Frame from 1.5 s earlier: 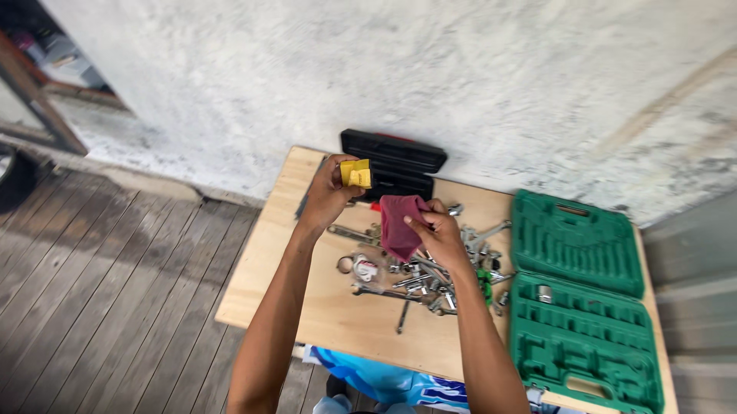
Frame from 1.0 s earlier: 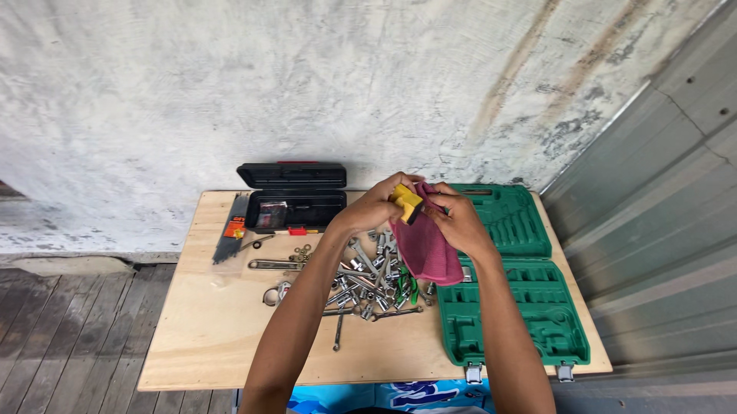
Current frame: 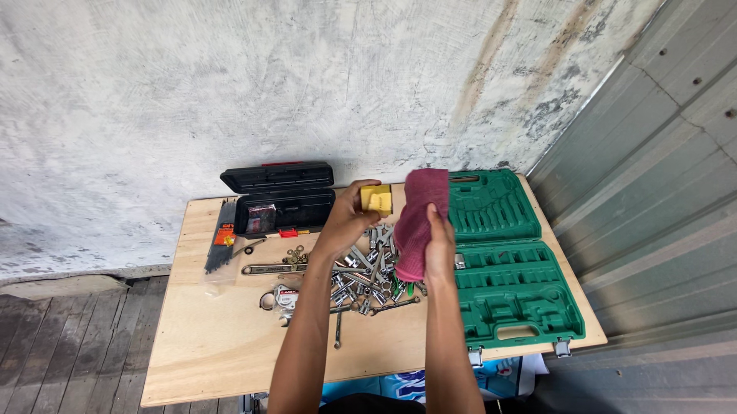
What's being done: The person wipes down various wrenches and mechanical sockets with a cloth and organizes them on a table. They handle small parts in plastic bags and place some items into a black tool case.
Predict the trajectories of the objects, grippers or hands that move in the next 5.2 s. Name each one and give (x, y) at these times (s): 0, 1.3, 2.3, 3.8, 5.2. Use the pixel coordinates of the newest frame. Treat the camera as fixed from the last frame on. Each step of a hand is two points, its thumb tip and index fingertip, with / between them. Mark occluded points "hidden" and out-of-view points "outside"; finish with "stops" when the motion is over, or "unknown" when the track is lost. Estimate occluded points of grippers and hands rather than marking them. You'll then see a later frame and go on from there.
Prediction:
small yellow plastic box: (377, 199) (343, 226) (334, 225) (353, 228) (322, 220)
maroon cloth: (417, 221) (365, 251) (351, 241) (372, 237) (359, 246)
left hand: (379, 217)/(380, 183) (349, 241)/(340, 209) (344, 235)/(342, 218) (355, 239)/(347, 223) (318, 223)/(317, 216)
right hand: (433, 208)/(421, 204) (381, 219)/(370, 226) (346, 238)/(351, 212) (378, 226)/(367, 232) (374, 233)/(371, 232)

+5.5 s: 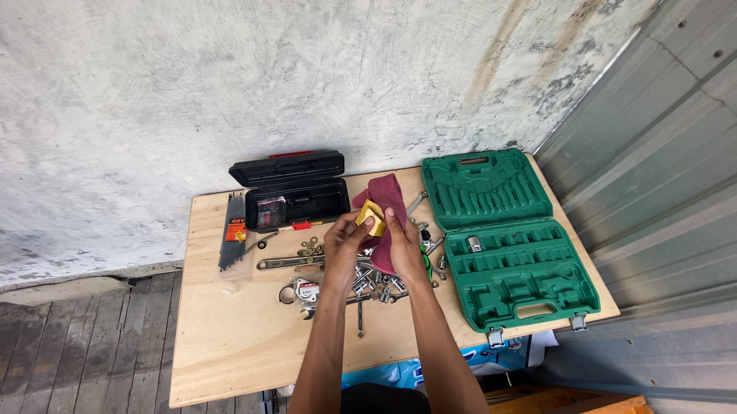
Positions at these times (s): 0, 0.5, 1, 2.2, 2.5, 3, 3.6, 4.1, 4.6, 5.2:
small yellow plastic box: (371, 219) (380, 212) (355, 215) (356, 213) (354, 209) (355, 213) (350, 211) (363, 215) (354, 221) (291, 236)
maroon cloth: (386, 213) (391, 206) (370, 219) (369, 218) (386, 220) (374, 235) (374, 222) (381, 219) (370, 226) (333, 248)
left hand: (369, 222)/(367, 214) (370, 215)/(378, 207) (350, 213)/(367, 210) (354, 221)/(358, 209) (343, 213)/(354, 201) (341, 215)/(355, 205) (363, 217)/(345, 199) (358, 221)/(362, 206) (352, 223)/(361, 213) (282, 241)/(293, 229)
right hand: (393, 211)/(382, 214) (398, 209)/(383, 210) (367, 217)/(373, 197) (366, 214)/(372, 197) (392, 206)/(381, 218) (380, 212)/(377, 225) (372, 222)/(362, 222) (380, 213)/(369, 220) (366, 212)/(366, 205) (326, 241)/(322, 251)

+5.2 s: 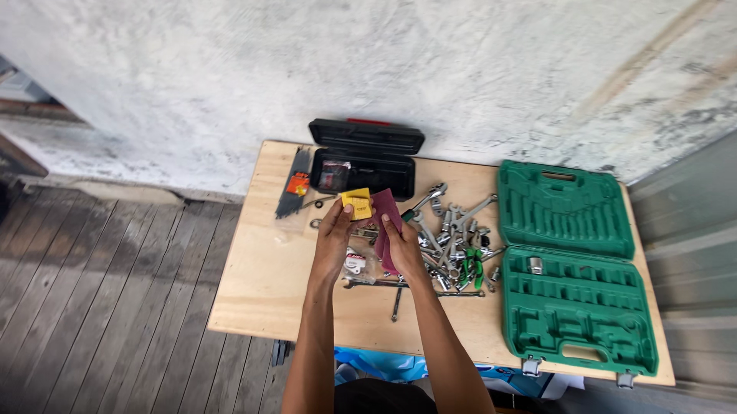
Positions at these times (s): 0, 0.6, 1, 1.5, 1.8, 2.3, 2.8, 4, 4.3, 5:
small yellow plastic box: (357, 204) (242, 248) (237, 253) (334, 211) (388, 212) (405, 200) (396, 172) (396, 172) (398, 173) (399, 178)
maroon cloth: (387, 224) (285, 243) (275, 284) (262, 279) stops
left hand: (349, 206)/(360, 196) (231, 253)/(238, 243) (229, 256)/(238, 246) (324, 215)/(325, 201) (382, 222)/(377, 200) (399, 207)/(392, 195) (392, 180)/(389, 174) (391, 179)/(390, 178) (394, 177)/(392, 174) (430, 221)/(431, 217)
right hand: (386, 217)/(378, 225) (277, 251)/(279, 242) (272, 263)/(268, 253) (338, 230)/(341, 193) (388, 231)/(395, 196) (407, 218)/(414, 196) (404, 189)/(401, 171) (407, 192)/(403, 181) (425, 190)/(420, 181) (461, 226)/(463, 213)

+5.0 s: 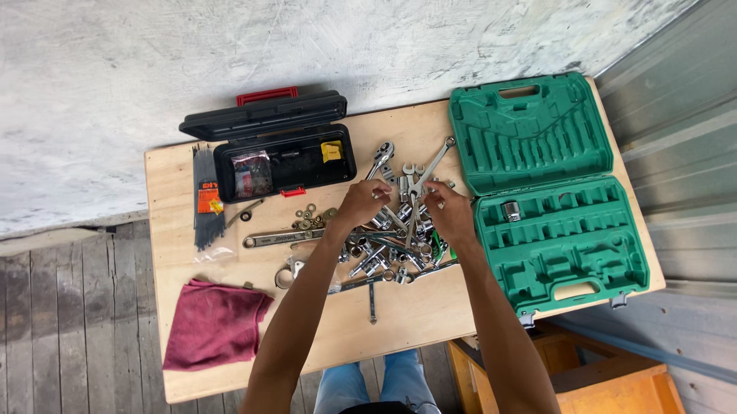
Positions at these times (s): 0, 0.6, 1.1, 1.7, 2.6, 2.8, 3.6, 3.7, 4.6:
clear plastic bag with metal part and white label: (299, 270) (299, 270) (320, 271) (320, 263) (411, 236) (420, 242) (428, 256) (428, 258) (458, 231)
left hand: (389, 197)/(389, 191) (316, 240)/(316, 233) (323, 266)/(304, 263) (313, 258)/(302, 257) (413, 244)/(379, 196) (428, 256)/(388, 202) (421, 262)/(392, 221) (420, 263)/(393, 223) (426, 250)/(393, 221)
right hand: (426, 199)/(425, 181) (370, 232)/(364, 221) (328, 286)/(323, 251) (328, 281)/(329, 232) (412, 239)/(416, 206) (424, 241)/(428, 207) (445, 251)/(436, 213) (448, 249)/(436, 214) (453, 251)/(465, 219)

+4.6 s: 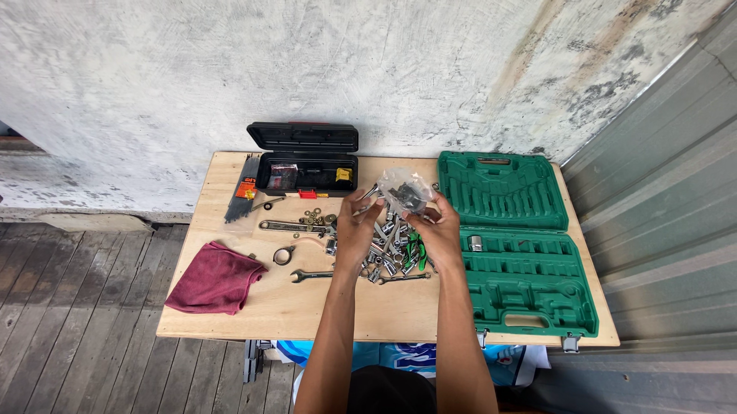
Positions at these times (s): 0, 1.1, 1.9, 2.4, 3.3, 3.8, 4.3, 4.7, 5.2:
clear plastic bag with metal part and white label: (404, 192) (396, 203) (398, 202) (392, 198) (407, 209) (399, 212) (390, 213) (397, 217) (399, 221)
left hand: (383, 203)/(368, 191) (372, 197)/(386, 201) (388, 198)/(399, 201) (408, 216)/(401, 203) (402, 217)/(398, 214) (391, 206)/(394, 204) (374, 197)/(390, 204) (395, 207)/(391, 200) (389, 205)/(393, 204)
right hand: (404, 217)/(415, 197) (412, 209)/(417, 190) (421, 209)/(419, 202) (418, 207)/(419, 202) (414, 210)/(414, 199) (415, 207)/(407, 202) (410, 211)/(404, 199) (414, 202)/(407, 202) (422, 200)/(411, 207)

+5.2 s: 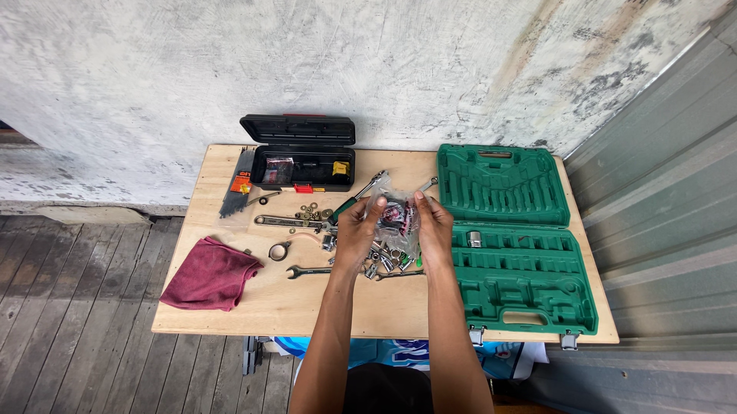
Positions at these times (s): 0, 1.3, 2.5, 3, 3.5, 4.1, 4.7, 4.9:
clear plastic bag with metal part and white label: (395, 217) (282, 215) (308, 205) (308, 195) (297, 172) (279, 171) (283, 169) (286, 170)
left hand: (385, 201)/(389, 199) (267, 215)/(277, 214) (293, 197)/(301, 196) (297, 206)/(301, 185) (293, 188)/(286, 175) (261, 174)/(260, 162) (277, 179)/(275, 186) (278, 179)/(276, 186)
right hand: (419, 195)/(408, 202) (291, 210)/(292, 201) (314, 198)/(316, 197) (318, 189)/(319, 191) (299, 177)/(317, 171) (283, 171)/(294, 158) (284, 179)/(285, 164) (286, 183)/(288, 169)

